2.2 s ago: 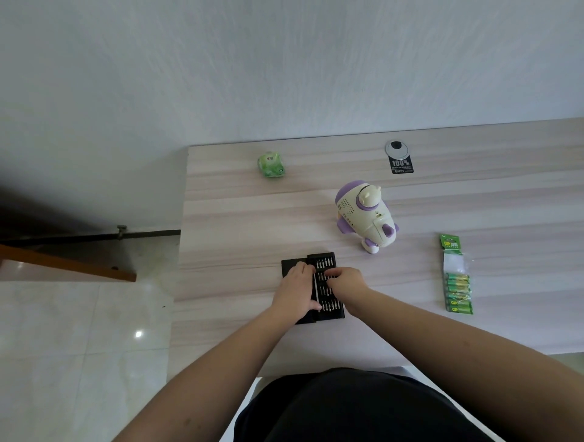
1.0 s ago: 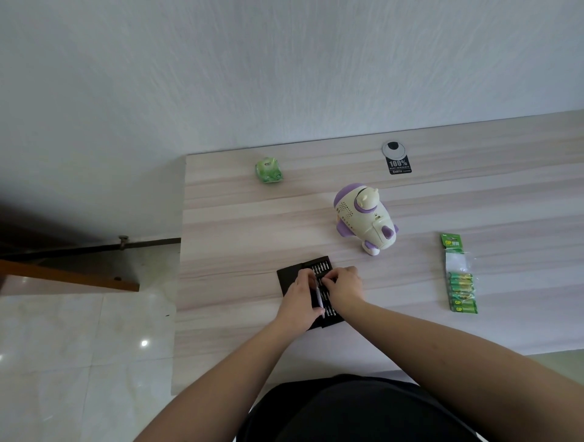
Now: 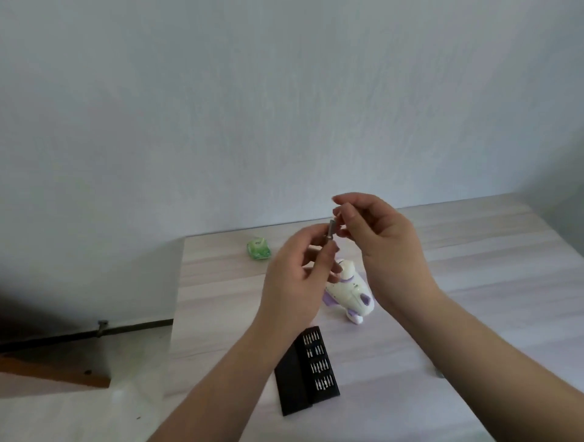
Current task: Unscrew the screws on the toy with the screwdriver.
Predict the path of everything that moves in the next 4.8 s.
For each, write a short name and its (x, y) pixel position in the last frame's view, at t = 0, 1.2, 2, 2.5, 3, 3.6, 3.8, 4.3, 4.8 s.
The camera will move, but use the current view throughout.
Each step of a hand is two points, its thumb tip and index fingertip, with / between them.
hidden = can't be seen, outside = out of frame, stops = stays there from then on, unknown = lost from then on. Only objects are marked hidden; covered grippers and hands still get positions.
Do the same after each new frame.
silver screwdriver: (329, 234) outside outside outside (558, 70) (510, 136) (472, 168) (394, 229) (392, 271)
small metal screwdriver bit: (337, 216) hidden hidden outside outside (483, 121) (447, 155) (373, 218) (370, 261)
left hand: (331, 243)/(340, 230) outside unknown

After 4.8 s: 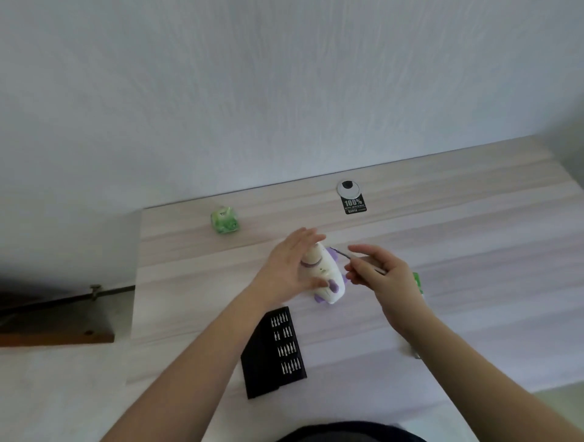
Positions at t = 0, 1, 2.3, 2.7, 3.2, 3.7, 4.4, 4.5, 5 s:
silver screwdriver: (360, 262) (357, 258) (331, 255) (330, 253) hidden hidden hidden hidden hidden
white and purple toy bubble gun: (322, 272) (328, 260) stops
right hand: (355, 264)/(349, 253) (345, 256)/(345, 260) (341, 249)/(346, 253) (343, 245)/(335, 239) (335, 241)/(325, 233) (337, 245)/(344, 248) (335, 243)/(341, 250) (337, 250)/(330, 243) (331, 247)/(327, 234)

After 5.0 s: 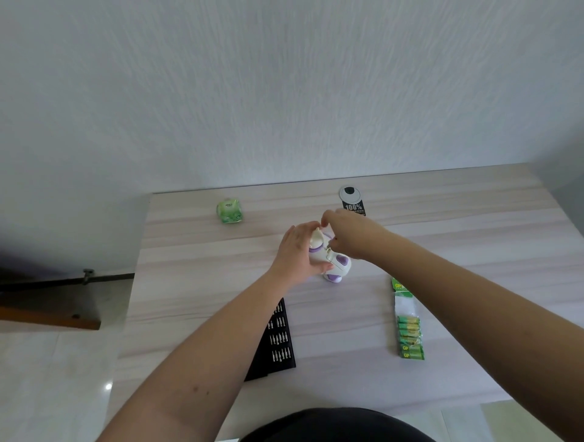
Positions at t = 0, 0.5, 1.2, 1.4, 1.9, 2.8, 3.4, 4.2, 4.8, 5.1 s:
black box sleeve: (259, 359) (259, 359) (259, 359) (259, 359) (259, 359) (259, 359) (259, 359) (247, 344) stops
silver screwdriver: hidden hidden hidden hidden hidden (337, 244) (353, 246) (328, 320) (306, 344) (293, 342)
small metal screwdriver bit: hidden hidden hidden hidden hidden hidden (339, 237) (316, 306) (307, 323) hidden
left hand: (331, 266)/(319, 229) (332, 267)/(319, 230) (330, 266)/(318, 230) (331, 266)/(319, 231) (331, 266)/(319, 230) (332, 267)/(320, 231) (331, 266)/(321, 229) (287, 320)/(282, 297) (285, 355)/(276, 312) (283, 357)/(276, 314)
right hand: (331, 239)/(328, 227) (327, 241)/(328, 226) (333, 230)/(346, 245) (336, 238)/(335, 237) (338, 237)/(347, 247) (335, 244)/(333, 241) (357, 245)/(349, 246) (329, 319)/(318, 319) (303, 342)/(311, 345) (297, 335)/(305, 345)

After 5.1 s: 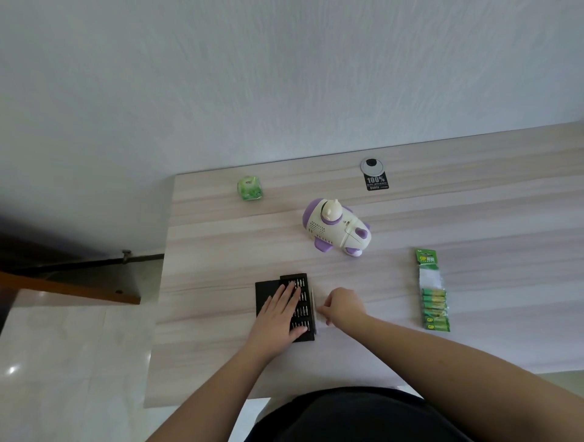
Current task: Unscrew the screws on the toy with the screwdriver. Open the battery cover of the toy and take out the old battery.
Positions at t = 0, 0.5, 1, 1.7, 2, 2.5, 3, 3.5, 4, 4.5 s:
left hand: (305, 326)/(297, 286) (316, 278)/(311, 252) (347, 238)/(324, 199) (335, 245)/(326, 197) (334, 246)/(325, 198) (334, 243)/(327, 196) (288, 271)/(287, 250) (292, 329)/(283, 282) stops
right hand: (319, 306)/(326, 315) (371, 232)/(370, 240) (351, 225)/(349, 217) (353, 235)/(351, 219) (356, 232)/(351, 217) (354, 229)/(353, 232) (339, 284)/(338, 287) (322, 292)/(323, 294) stops

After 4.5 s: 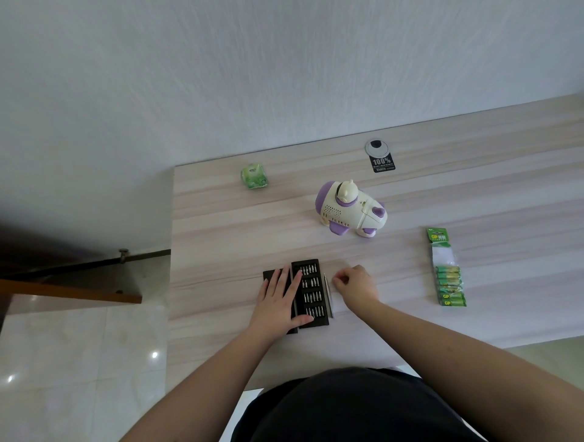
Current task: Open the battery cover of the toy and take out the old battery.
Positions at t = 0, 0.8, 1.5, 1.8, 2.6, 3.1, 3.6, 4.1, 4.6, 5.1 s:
white and purple battery cover: (376, 211) (376, 211) (376, 211) (376, 211) (378, 208) (380, 203) (386, 208) (388, 206) (390, 203) (392, 201)
left hand: (313, 315)/(297, 269) (312, 317)/(298, 269) (317, 308)/(313, 280) (340, 297)/(343, 271) (359, 225)/(337, 179) (362, 224)/(338, 182) (362, 230)/(335, 186) (365, 228)/(337, 186) (359, 231)/(336, 190) (364, 229)/(334, 187)
right hand: (336, 277)/(336, 280) (341, 273)/(339, 276) (397, 285)/(391, 286) (427, 275)/(419, 276) (375, 205)/(373, 190) (369, 197)/(370, 191) (374, 202)/(386, 204) (365, 215)/(364, 213) (350, 231)/(350, 212) (401, 190)/(386, 191)

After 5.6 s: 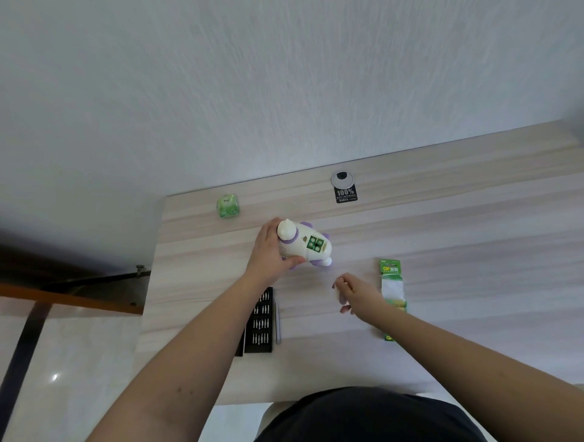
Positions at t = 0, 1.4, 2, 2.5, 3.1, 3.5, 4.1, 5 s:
white and purple toy bubble gun: (302, 242) (300, 247) (302, 233) (308, 183) (306, 174) (332, 183) (349, 187) (338, 191)
white and purple battery cover: (341, 294) (336, 314) stops
bunch of green old batteries: (316, 244) (317, 249) (327, 231) (344, 188) hidden hidden (357, 226) (378, 242)
left hand: (302, 260)/(281, 221) (283, 267)/(279, 220) (283, 252)/(274, 205) (280, 232)/(289, 234) (278, 204)/(282, 203) (293, 193)/(290, 193) (314, 187)/(308, 192) (313, 212)/(322, 220)
right hand: (339, 281)/(337, 291) (321, 244)/(331, 228) (332, 228)/(327, 220) (345, 194)/(332, 184) (340, 187)/(324, 185) (338, 182)/(321, 178) (353, 206)/(342, 199) (374, 201)/(369, 226)

